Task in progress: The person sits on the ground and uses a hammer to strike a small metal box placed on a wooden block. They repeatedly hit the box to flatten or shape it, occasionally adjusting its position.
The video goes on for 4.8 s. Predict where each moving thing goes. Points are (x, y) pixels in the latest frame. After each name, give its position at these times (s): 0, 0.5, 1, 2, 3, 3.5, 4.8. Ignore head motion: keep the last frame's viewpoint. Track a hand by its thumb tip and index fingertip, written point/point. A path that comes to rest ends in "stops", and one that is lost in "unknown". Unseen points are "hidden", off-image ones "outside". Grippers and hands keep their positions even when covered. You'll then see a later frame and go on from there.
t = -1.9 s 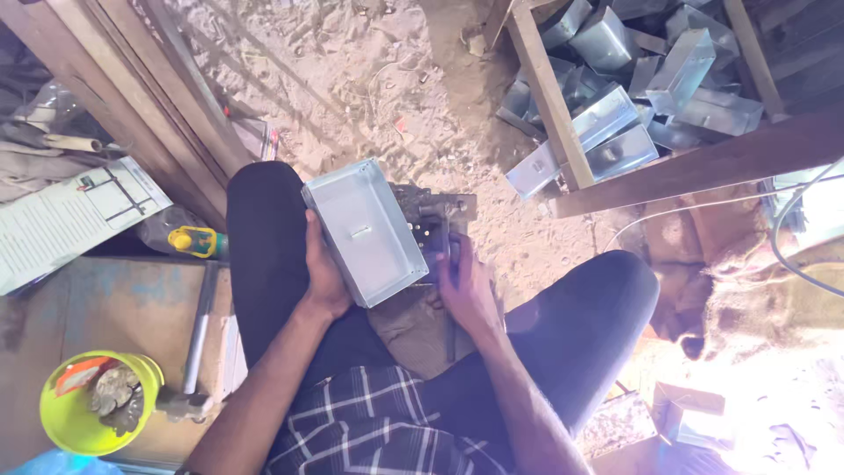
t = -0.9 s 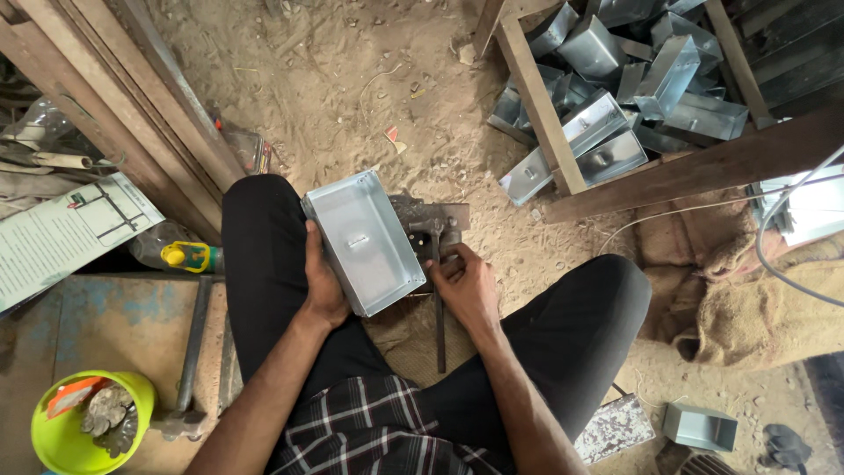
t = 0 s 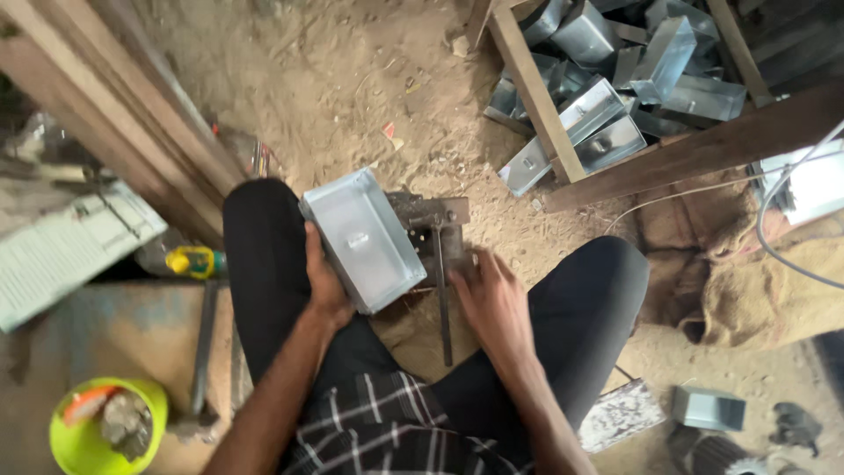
open rectangular sheet-metal box: (361, 240) (375, 236) (392, 235) stops
left hand: (306, 227)/(361, 216) (326, 234)/(365, 204) (345, 224)/(394, 194) (347, 238)/(395, 203) (351, 234)/(396, 202) (345, 237)/(396, 207) (353, 229)/(398, 199)
right hand: (454, 277)/(468, 266) outside outside outside outside/(475, 439) (513, 405)/(507, 370) (540, 399)/(531, 381)

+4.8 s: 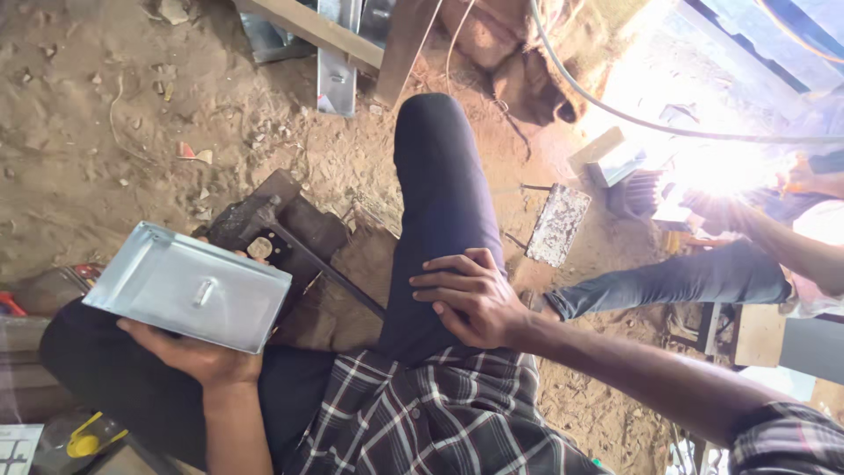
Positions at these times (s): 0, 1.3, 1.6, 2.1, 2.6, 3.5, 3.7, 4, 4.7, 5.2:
open rectangular sheet-metal box: (190, 289) (183, 290) (186, 288) (183, 289) (186, 287) (169, 334) (167, 334) (190, 313) (155, 344) (126, 358)
ball-peen hammer: (313, 257) (313, 257) (313, 257) (313, 257) (313, 257) (313, 257) (313, 257) (313, 257) (313, 257) (301, 237)
left hand: (120, 328)/(162, 248) (113, 325)/(153, 265) (117, 323)/(157, 266) (110, 329)/(148, 269) (117, 321)/(164, 268) (118, 381)/(147, 313) (116, 384)/(150, 316) (143, 343)/(161, 308) (154, 360)/(113, 338) (186, 362)/(75, 350)
right hand: (439, 305)/(423, 296) (409, 304)/(388, 265) (409, 301)/(388, 262) (407, 305)/(386, 265) (398, 304)/(376, 260) (335, 92)/(305, 119) (315, 93)/(242, 126) (317, 79)/(232, 114) (247, 217)/(273, 227) (244, 254)/(243, 226)

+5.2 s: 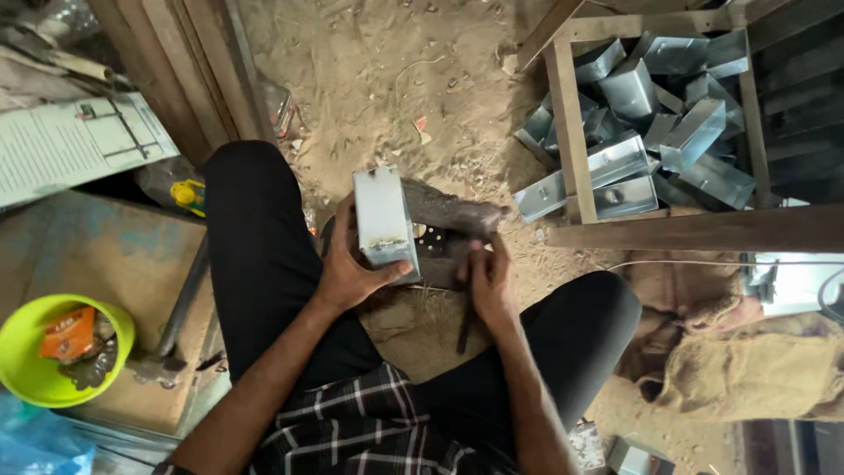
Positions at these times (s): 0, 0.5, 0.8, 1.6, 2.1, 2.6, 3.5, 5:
open rectangular sheet-metal box: (385, 224) (395, 244) (406, 255) (404, 255) (402, 253) (391, 248) (381, 274) (366, 270)
ball-peen hammer: (475, 264) (509, 315) (534, 349) (535, 337) (541, 284) (493, 268) (483, 291) (455, 237)
left hand: (409, 267)/(368, 187) (415, 278)/(377, 201) (417, 286)/(386, 209) (415, 283)/(385, 205) (408, 275)/(378, 206) (398, 281)/(368, 207) (339, 259)/(403, 264) (391, 334)/(302, 256)
right hand: (478, 247)/(490, 232) (496, 312)/(496, 290) (526, 343)/(522, 330) (513, 337)/(526, 314) (497, 283)/(512, 263) (470, 249)/(472, 232) (422, 308)/(453, 290) (424, 247)/(449, 231)

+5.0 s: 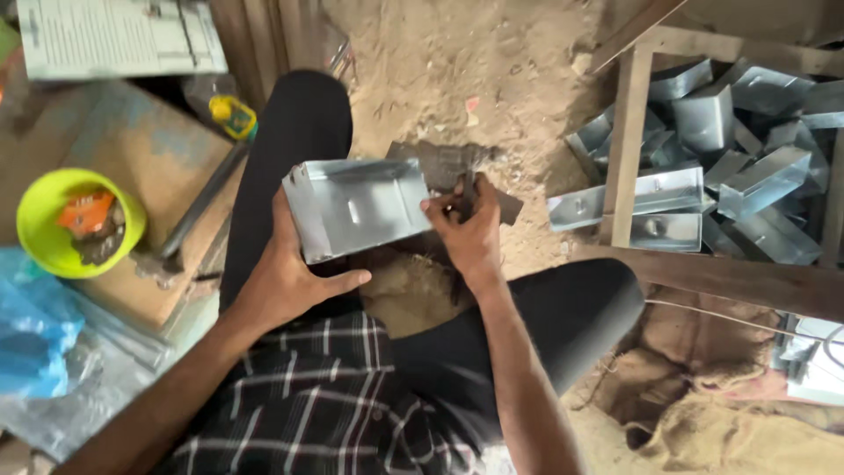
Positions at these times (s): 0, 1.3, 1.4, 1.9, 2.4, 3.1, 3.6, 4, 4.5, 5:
open rectangular sheet-metal box: (356, 207) (406, 209) (408, 207) (410, 207) (408, 204) (411, 206) (407, 209) (407, 211) (409, 215) (406, 218)
ball-peen hammer: (466, 211) (486, 225) (489, 222) (484, 219) (477, 227) (479, 224) (478, 233) (476, 238) (480, 243) (577, 185)
left hand: (363, 277)/(292, 170) (404, 245)/(400, 153) (403, 245)/(402, 153) (408, 238)/(404, 150) (404, 241)/(405, 151) (409, 240)/(405, 151) (409, 240)/(401, 153) (406, 248)/(401, 157) (406, 251)/(406, 163) (406, 258)/(401, 153)
right hand: (424, 203)/(455, 194) (468, 227)/(441, 207) (469, 225)/(445, 207) (477, 227)/(444, 198) (476, 237)/(443, 206) (476, 234)/(456, 201) (471, 239)/(457, 214) (476, 251)/(451, 221) (472, 256)/(457, 226) (581, 194)/(575, 181)

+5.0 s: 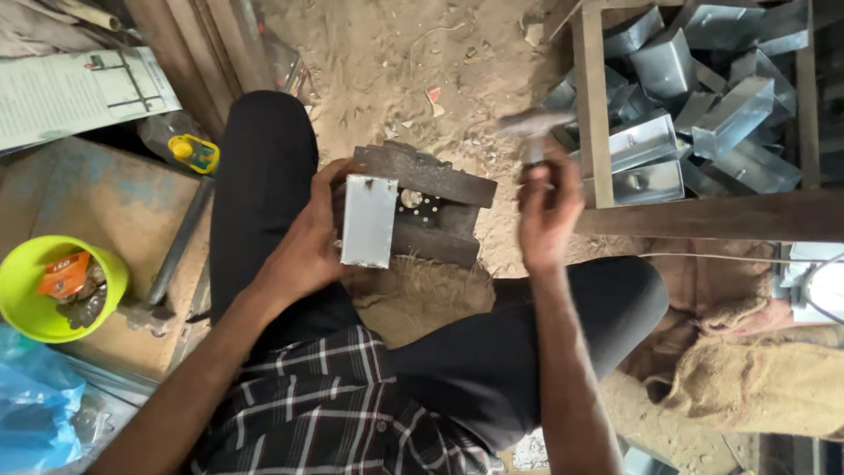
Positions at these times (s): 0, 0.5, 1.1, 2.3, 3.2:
open rectangular sheet-metal box: (369, 222) (367, 223) (345, 245) (337, 237) (371, 229)
ball-peen hammer: (535, 156) (579, 218) (577, 211) (577, 204) (502, 201)
left hand: (379, 261)/(351, 158) (316, 195)/(378, 195) (278, 207)/(379, 203) (292, 214)/(315, 230) (400, 185)/(381, 182)
right hand: (541, 164)/(533, 152) (596, 185)/(593, 187) (576, 187)/(580, 190) (599, 174)/(586, 182) (501, 197)/(501, 190)

